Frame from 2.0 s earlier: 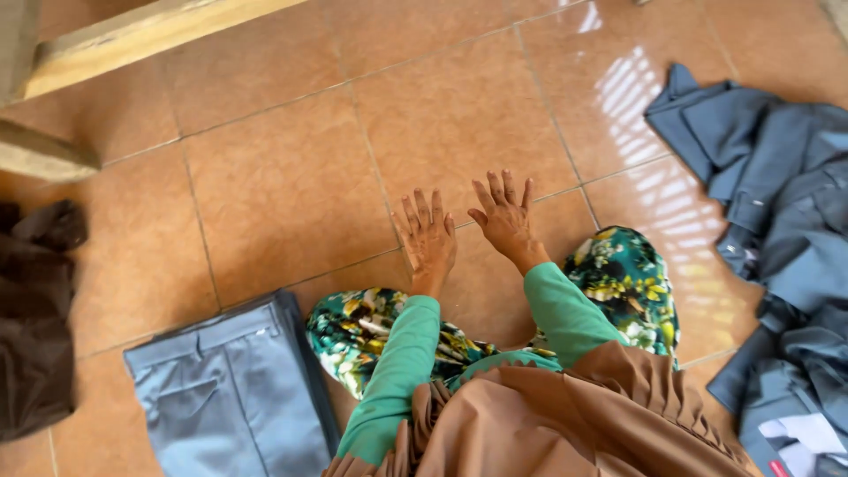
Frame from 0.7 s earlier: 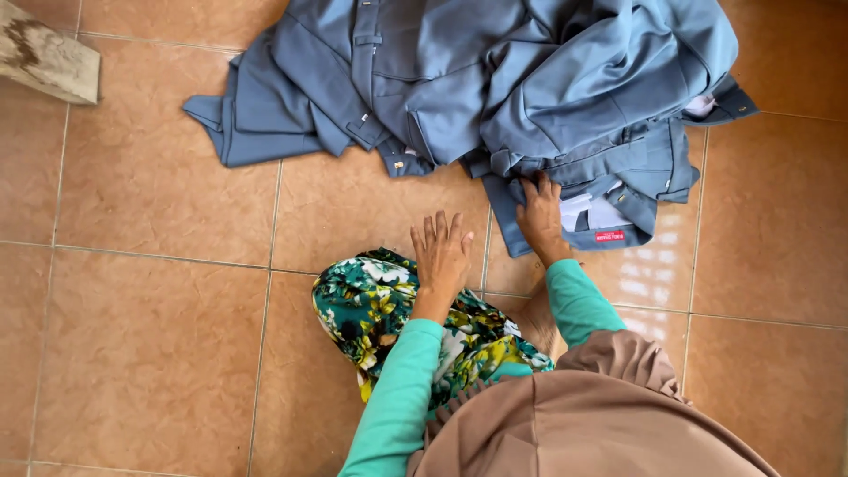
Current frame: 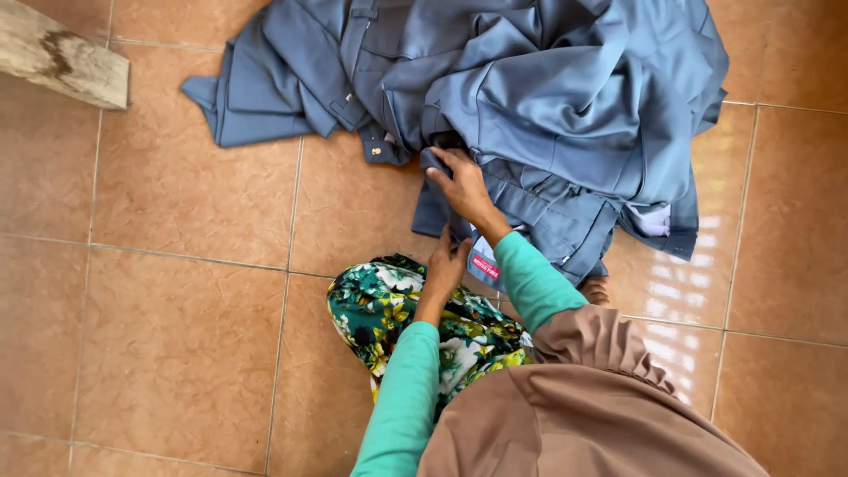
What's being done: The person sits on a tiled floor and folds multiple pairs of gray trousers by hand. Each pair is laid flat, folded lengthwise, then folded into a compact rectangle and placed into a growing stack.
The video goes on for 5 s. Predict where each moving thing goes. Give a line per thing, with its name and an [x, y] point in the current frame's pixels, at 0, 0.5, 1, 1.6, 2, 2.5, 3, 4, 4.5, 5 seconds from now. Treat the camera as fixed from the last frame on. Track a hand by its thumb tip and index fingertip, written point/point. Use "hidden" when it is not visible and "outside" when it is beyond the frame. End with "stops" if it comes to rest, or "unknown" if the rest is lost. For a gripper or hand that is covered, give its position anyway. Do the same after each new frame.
gray trousers: [583, 99] [561, 112] [322, 214] [322, 182] [213, 205] [296, 170] [309, 225] [226, 374] [176, 454] outside
gray trousers with white lining showing: [541, 225] [471, 261] stops
left hand: [470, 240]/[447, 227] [433, 230]/[412, 214] [305, 251]/[337, 232] [336, 252]/[313, 241] [330, 230]/[287, 239] [294, 218]/[290, 224] [242, 288]/[246, 295] outside [259, 415]/[294, 401] outside
right hand: [434, 171]/[433, 151] [503, 153]/[504, 149] [342, 226]/[325, 186] [315, 89]/[335, 95] [293, 148]/[293, 138] [281, 132]/[284, 122] [294, 308]/[265, 281] [305, 399]/[280, 415] [303, 413]/[279, 411] [315, 381]/[292, 384]

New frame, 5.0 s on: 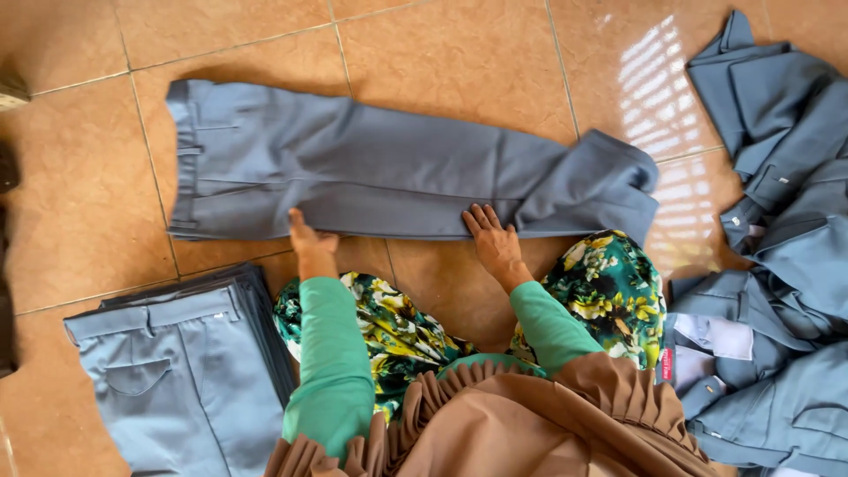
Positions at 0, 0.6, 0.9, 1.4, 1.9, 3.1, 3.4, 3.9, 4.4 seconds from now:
gray trousers: [417, 172] [379, 178] [361, 182] [369, 135] [367, 187] [438, 187] [390, 179] [381, 185] [462, 176]
left hand: [288, 201]/[304, 218] [415, 203]/[422, 221] [336, 199]/[367, 201] [281, 144]/[297, 141] [406, 236]/[410, 262] [535, 242]/[535, 222] [382, 200]/[396, 201] [375, 226]/[358, 212] [469, 241]/[467, 215]
right hand: [482, 236]/[465, 214] [482, 237]/[475, 232] [537, 223]/[532, 225] [603, 130]/[590, 126] [566, 224]/[556, 214] [628, 153]/[637, 118] [442, 194]/[451, 152] [518, 213]/[538, 193] [593, 173]/[598, 146]

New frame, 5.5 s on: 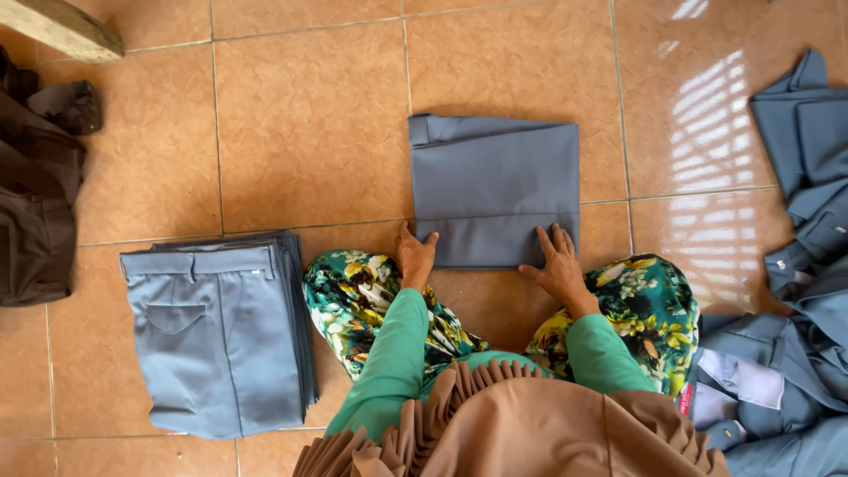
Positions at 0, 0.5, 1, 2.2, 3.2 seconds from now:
gray trousers: [494, 192] [474, 209] [498, 177] [500, 210] [227, 337]
left hand: [434, 235]/[404, 223] [440, 252]/[442, 245] [509, 200]/[513, 185] [476, 258]/[451, 238] [265, 406]/[225, 430]
right hand: [520, 267]/[539, 229] [525, 276]/[528, 232] [511, 260]/[503, 252] [574, 199]/[577, 208] [283, 278]/[294, 241]

